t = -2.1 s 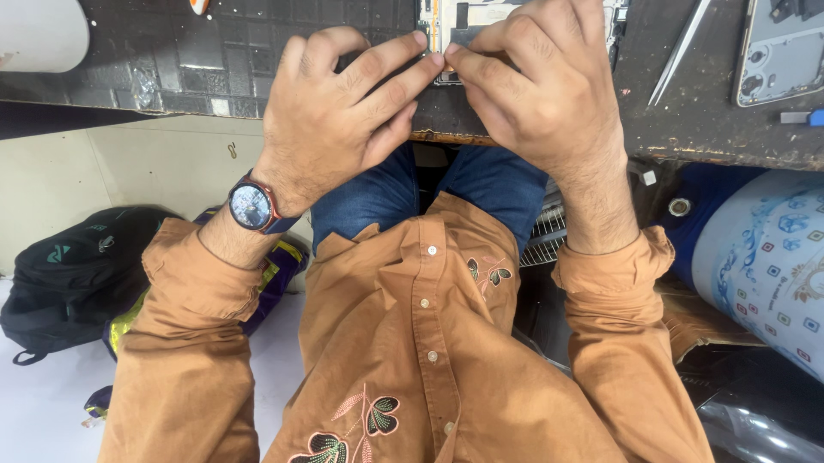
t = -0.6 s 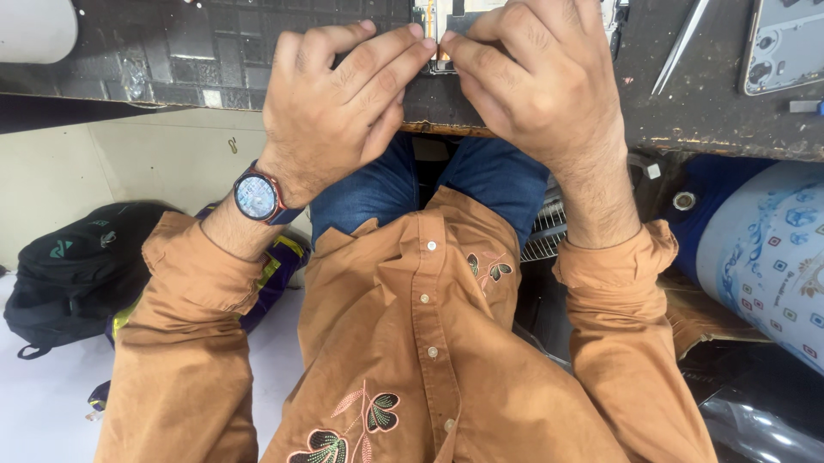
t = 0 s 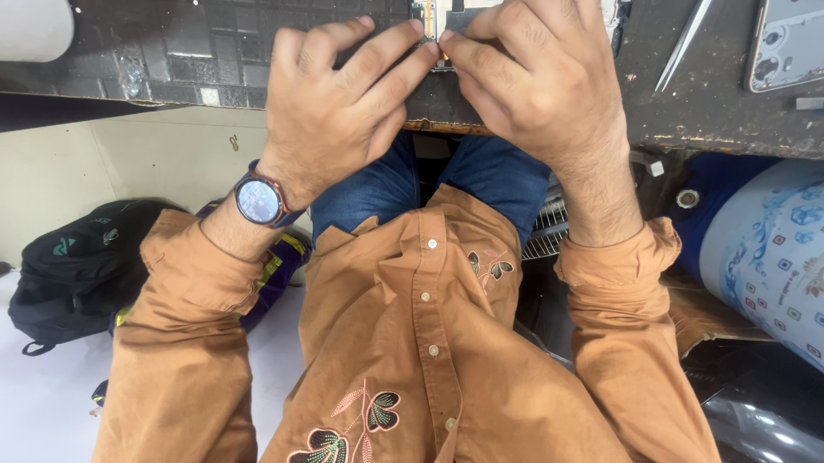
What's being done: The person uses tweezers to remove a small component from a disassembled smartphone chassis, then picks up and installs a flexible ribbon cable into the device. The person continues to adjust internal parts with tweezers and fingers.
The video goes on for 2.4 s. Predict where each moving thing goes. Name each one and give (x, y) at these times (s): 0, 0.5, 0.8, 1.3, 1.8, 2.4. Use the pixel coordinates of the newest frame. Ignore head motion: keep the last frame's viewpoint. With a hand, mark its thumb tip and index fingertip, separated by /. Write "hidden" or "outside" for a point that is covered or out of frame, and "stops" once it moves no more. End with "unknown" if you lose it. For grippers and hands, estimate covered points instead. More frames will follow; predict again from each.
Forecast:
smartphone chassis: (512, 17) (510, 23) (506, 23) (498, 24) stops
orange flexible ribbon cable: (445, 54) (444, 52) (445, 53) (459, 32) (454, 25) (454, 34)
left hand: (388, 90)/(426, 44) (382, 87)/(416, 43) (384, 88)/(413, 42) (394, 78)/(410, 36) (396, 90)/(417, 45) (385, 96)/(404, 57)
right hand: (475, 57)/(462, 49) (483, 62)/(461, 48) (484, 63)/(461, 48) (503, 51)/(477, 32) (500, 46)/(475, 28) (500, 53)/(477, 38)

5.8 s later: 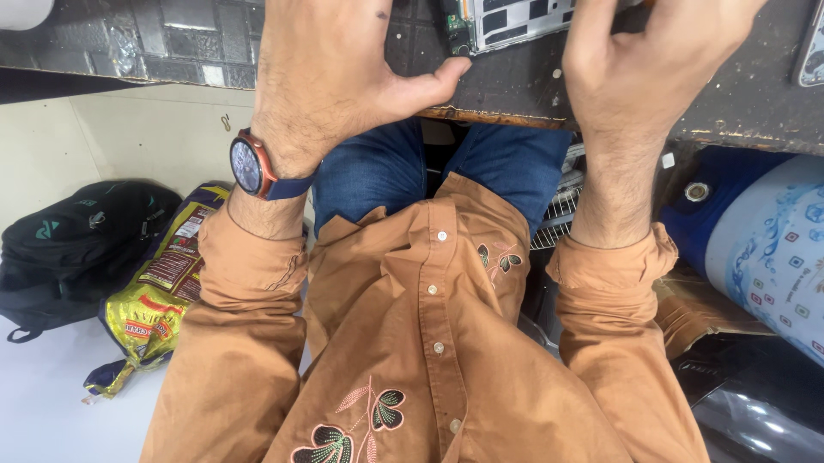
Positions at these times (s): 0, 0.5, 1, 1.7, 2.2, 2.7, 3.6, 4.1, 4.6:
smartphone chassis: hidden hidden (499, 8) (521, 14) (498, 21) (509, 19) (513, 13) (509, 22) (524, 13)
orange flexible ribbon cable: hidden hidden hidden hidden hidden outside (551, 39) hidden hidden
metal tweezers: (745, 33) (745, 33) (745, 33) (745, 33) (745, 33) (705, 63) (640, 111) (674, 34) (807, 20)

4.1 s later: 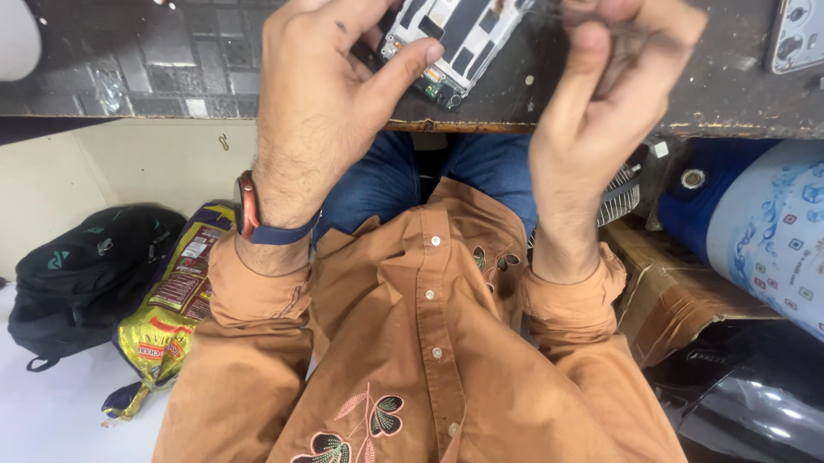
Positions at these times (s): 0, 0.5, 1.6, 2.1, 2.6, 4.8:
smartphone chassis: (461, 32) (475, 22) outside (605, 22) outside (476, 12)
orange flexible ribbon cable: hidden hidden (612, 6) (779, 30) outside outside
metal tweezers: (624, 28) (762, 1) (667, 28) outside outside hidden
left hand: (430, 45)/(403, 17) (413, 19)/outside outside outside (390, 7)/outside outside
right hand: (594, 32)/(625, 14) (699, 12)/outside (634, 7)/outside (785, 53)/(820, 26) outside unknown

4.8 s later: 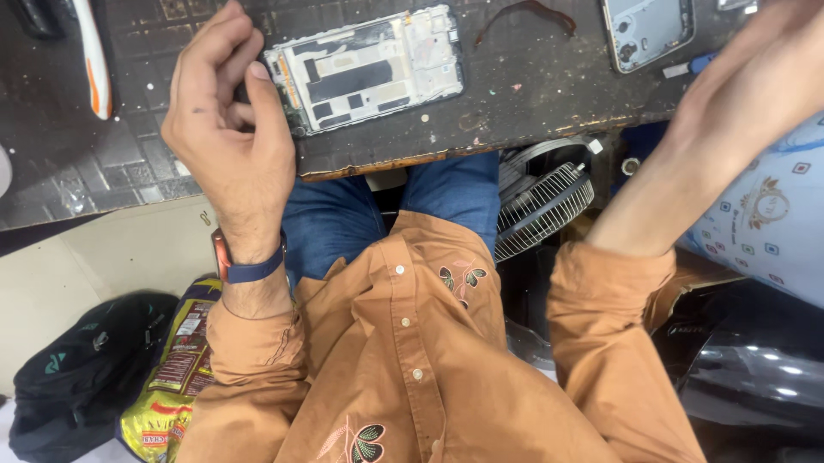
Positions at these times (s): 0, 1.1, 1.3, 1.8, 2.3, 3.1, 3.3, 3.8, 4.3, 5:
smartphone chassis: (367, 72) (381, 61) (378, 64) (377, 65) (375, 68) (401, 74) (410, 76) (431, 72) stops
metal tweezers: hidden (403, 52) (394, 52) (360, 62) (336, 74) (494, 96) (525, 50) (453, 174) (439, 185) (428, 190)
left hand: (254, 65)/(238, 21) (298, 88)/(258, 44) (296, 87)/(257, 44) (296, 87)/(260, 50) (295, 88)/(264, 50) (327, 95)/(309, 76) (347, 130)/(323, 73) (363, 134)/(334, 74) (361, 132)/(337, 83) (360, 129)/(338, 84)

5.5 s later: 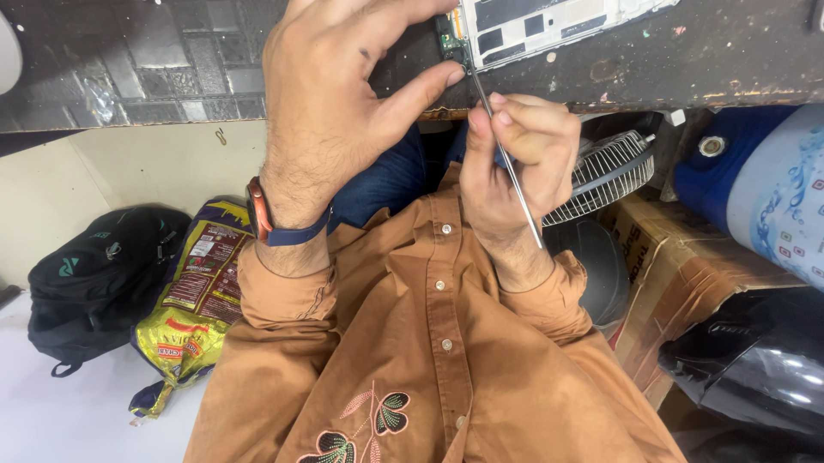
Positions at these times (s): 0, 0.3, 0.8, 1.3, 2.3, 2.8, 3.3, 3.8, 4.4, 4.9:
metal tweezers: (507, 157) (511, 158) (516, 158) (513, 149) (562, 139) (612, 94) (646, 57) (694, 91) (512, 79) (664, 88)
left hand: (441, 75)/(435, 15) (444, 74)/(437, 20) (446, 77)/(435, 33) (446, 73)/(438, 34) (442, 74)/(446, 27) (445, 72)/(444, 29) (445, 73)/(444, 31) (446, 80)/(444, 29) (460, 91)/(441, 22) (461, 91)/(443, 27)
right hand: (472, 106)/(499, 119) (480, 106)/(503, 118) (480, 112)/(511, 118) (477, 100)/(504, 109) (514, 95)/(547, 96) (580, 76)/(604, 42) (617, 66)/(638, 51) (599, 72)/(628, 53) (483, 72)/(499, 62) (587, 66)/(585, 48)

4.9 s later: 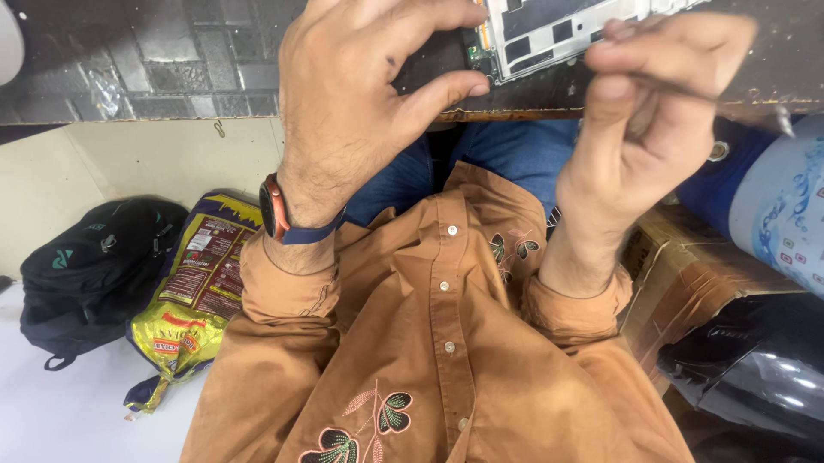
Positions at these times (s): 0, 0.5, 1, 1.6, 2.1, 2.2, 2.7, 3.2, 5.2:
smartphone chassis: (566, 22) (568, 21) (561, 24) (570, 27) (570, 29) (571, 29) (579, 17) (576, 2) outside
metal tweezers: (682, 90) (665, 36) (634, 31) (615, 104) (582, 128) (595, 129) (572, 143) (540, 148) hidden
left hand: (476, 90)/(461, 25) (478, 89)/(463, 24) (477, 88)/(462, 24) (476, 88)/(471, 28) (473, 90)/(474, 35) (472, 89)/(474, 32) (470, 88)/(471, 22) (464, 81)/(468, 23) (449, 67)/outside
right hand: (605, 66)/(603, 48) (578, 35)/(595, 32) (568, 29)/(580, 30) (550, 68)/(576, 63) (540, 81)/(568, 78) (545, 87)/(574, 81) (517, 103)/(546, 93) (494, 97)/(525, 98) unknown

